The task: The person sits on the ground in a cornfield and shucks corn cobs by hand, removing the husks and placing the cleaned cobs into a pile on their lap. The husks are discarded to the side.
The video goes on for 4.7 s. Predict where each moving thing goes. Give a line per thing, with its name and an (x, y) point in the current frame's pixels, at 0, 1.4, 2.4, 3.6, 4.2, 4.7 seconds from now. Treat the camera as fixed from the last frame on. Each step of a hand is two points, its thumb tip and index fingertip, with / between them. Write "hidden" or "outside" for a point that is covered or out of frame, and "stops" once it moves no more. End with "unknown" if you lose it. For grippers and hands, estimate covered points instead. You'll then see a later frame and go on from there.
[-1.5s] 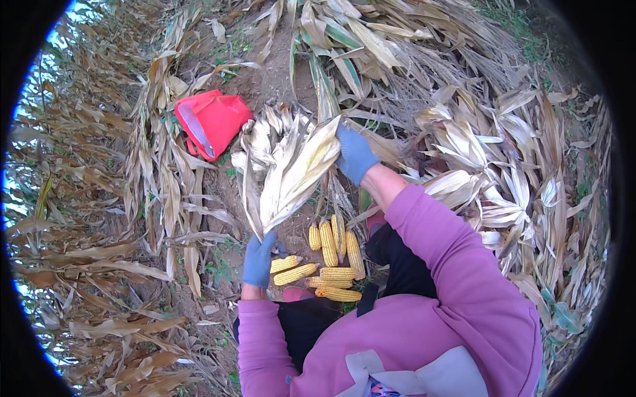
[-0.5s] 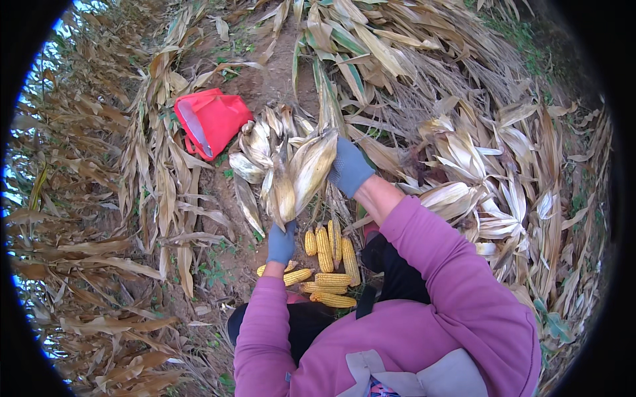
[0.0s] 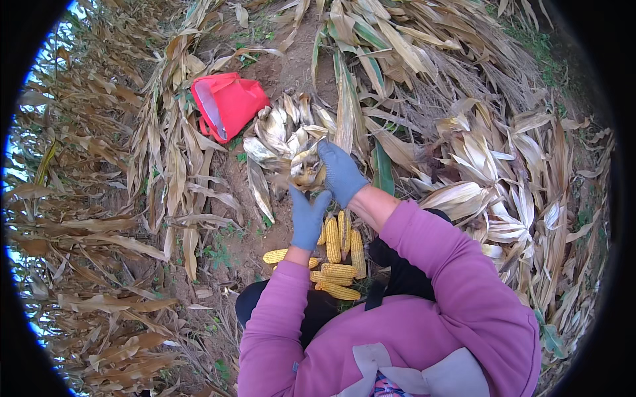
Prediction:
ear of corn: (308, 174) (311, 182) (255, 200) (230, 213) (272, 208) (311, 253)
pale dry corn husk: hidden hidden (320, 227) (285, 245) (493, 190) hidden
left hand: (324, 190)/(304, 174) (325, 194)/(299, 166) (213, 183)/(233, 179) (190, 202)/(206, 192) (235, 182)/(248, 179) (297, 212)/(287, 207)
right hand: (325, 140)/(312, 145) (323, 148)/(309, 165) (315, 200)/(324, 201) (312, 254)/(314, 246) (508, 175)/(515, 156) (338, 198)/(335, 184)

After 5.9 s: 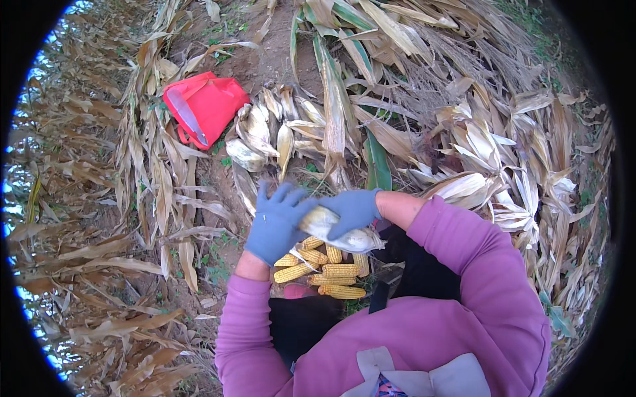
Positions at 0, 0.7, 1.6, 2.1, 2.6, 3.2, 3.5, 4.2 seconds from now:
ear of corn: (336, 228) (306, 220) (306, 192) (288, 187) (283, 188) (253, 212) (307, 215) (272, 201)
pale dry corn husk: hidden hidden hidden hidden hidden (275, 282) (294, 290) (313, 248)
left hand: (306, 223)/(310, 195) (290, 208)/(291, 196) (328, 214)/(287, 180) (309, 201)/(261, 171) (271, 185)/(259, 176) (254, 201)/(230, 184) (325, 227)/(289, 176) (244, 193)/(258, 183)
right hand: (332, 240)/(320, 211) (288, 200)/(292, 188) (304, 163)/(291, 167) (309, 156)/(288, 162) (290, 201)/(277, 204) (299, 210)/(303, 206) (303, 189)/(313, 192) (309, 268)/(324, 272)

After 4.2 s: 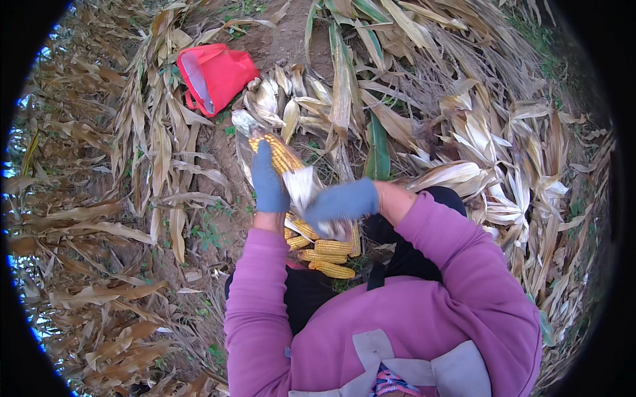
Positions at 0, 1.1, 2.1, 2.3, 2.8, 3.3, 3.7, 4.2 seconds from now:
ear of corn: (278, 159) (256, 162) (290, 173) (265, 170) (318, 235) stops
ear of corn: (342, 164) (342, 164) (342, 164) (342, 164) (342, 164) (344, 176) (307, 168) (251, 144)
pale dry corn husk: (316, 203) (340, 219) (349, 239) (407, 171) (519, 142) hidden hidden hidden
left hand: (253, 146)/(266, 140) (220, 144)/(233, 133) (314, 175)/(298, 159) (283, 173)/(263, 165) (322, 194)/(312, 180) (303, 209)/(298, 189) (273, 184)/(265, 176) (269, 165)/(265, 152)
right hand: (311, 223)/(322, 232) (311, 197)/(316, 195) (336, 175)/(332, 164) (402, 104)/(403, 91) (409, 152)/(408, 149) (349, 204)/(350, 201) (313, 185)/(312, 191) (303, 166)/(309, 153)

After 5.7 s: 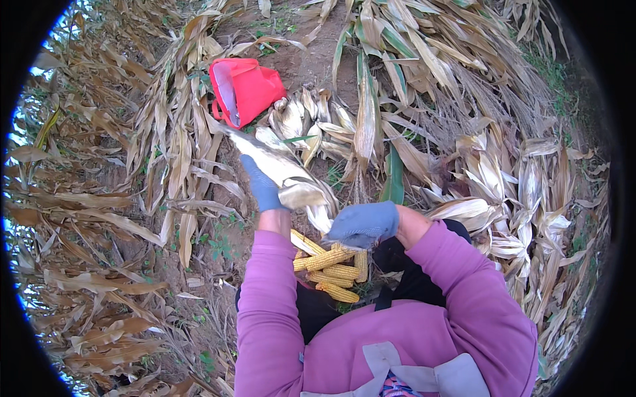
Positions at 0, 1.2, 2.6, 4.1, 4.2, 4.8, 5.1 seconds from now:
ear of corn: (276, 167) (326, 164) (278, 173) (288, 187) (296, 192) (338, 218) (317, 202)
pale dry corn husk: hidden hidden (335, 213) (416, 184) (440, 168) hidden hidden
left hand: (239, 158)/(258, 147) (333, 169)/(325, 156) (265, 156)/(269, 148) (308, 194)/(288, 179) (313, 202)/(294, 185) (346, 230)/(341, 206) (349, 251)/(351, 229)
right hand: (328, 226)/(348, 235) (359, 138)/(346, 144) (357, 182)/(362, 183) (423, 156)/(426, 146) (453, 154)/(458, 146) (379, 191)/(375, 180) (328, 174)/(328, 167)

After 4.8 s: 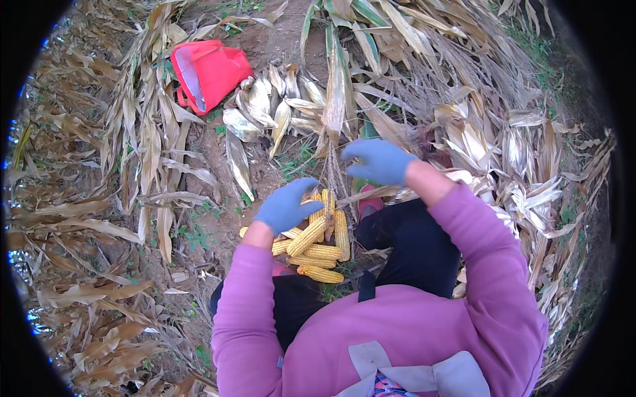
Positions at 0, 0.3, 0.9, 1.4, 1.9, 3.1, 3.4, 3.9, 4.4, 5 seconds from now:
ear of corn: (314, 198) (291, 181) (291, 181) (291, 181) (291, 181) (291, 181) (291, 181) (291, 181) hidden hidden
ear of corn: (306, 126) (306, 126) (314, 132) (304, 140) (301, 150) (308, 144) (301, 140) (262, 151) (254, 151) (221, 150)
left hand: (320, 211)/(314, 185) (324, 236)/(325, 210) (294, 217)/(289, 196) (301, 230)/(294, 207) (302, 226)/(296, 204) (309, 181)/(284, 160) (301, 161)/(265, 135) (243, 149)/(267, 134) (269, 147)/(260, 135) (240, 145)/(212, 138)
right hand: (353, 167)/(348, 155) (299, 152)/(299, 144) (339, 138)/(341, 135) (319, 161)/(333, 154) (298, 170)/(309, 172) (324, 110)/(313, 114) (335, 97)/(315, 106) (301, 118)/(311, 139) (294, 150)/(316, 165) (304, 149)/(304, 146)

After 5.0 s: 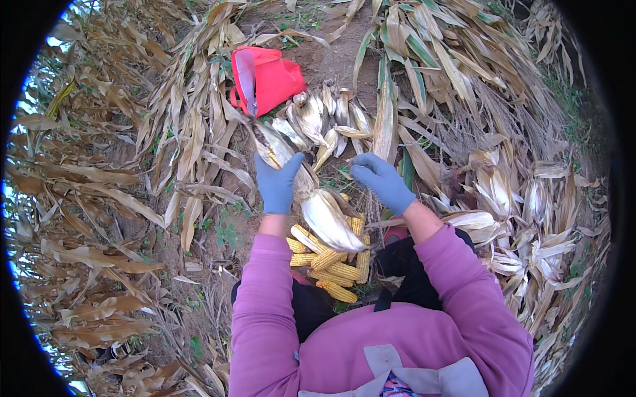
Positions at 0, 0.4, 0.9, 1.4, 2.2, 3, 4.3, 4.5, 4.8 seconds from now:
ear of corn: (278, 156) (345, 182) (346, 181) (355, 187) (348, 198) (308, 177) (317, 181) (330, 183) (382, 133)
left hand: (297, 155)/(270, 143) (362, 201)/(338, 171) (363, 197)/(339, 173) (363, 205)/(348, 171) (353, 219)/(347, 180) (287, 161)/(298, 157) (291, 154)/(304, 148) (280, 152)/(299, 152) (284, 155)/(295, 165)
right hand: (355, 170)/(353, 167) (352, 159)/(355, 160) (358, 155)/(354, 153) (368, 149)/(355, 158) (350, 168)/(352, 173) (362, 150)/(356, 162) (325, 213)/(332, 186) (317, 214)/(323, 189) (350, 162)/(347, 150)

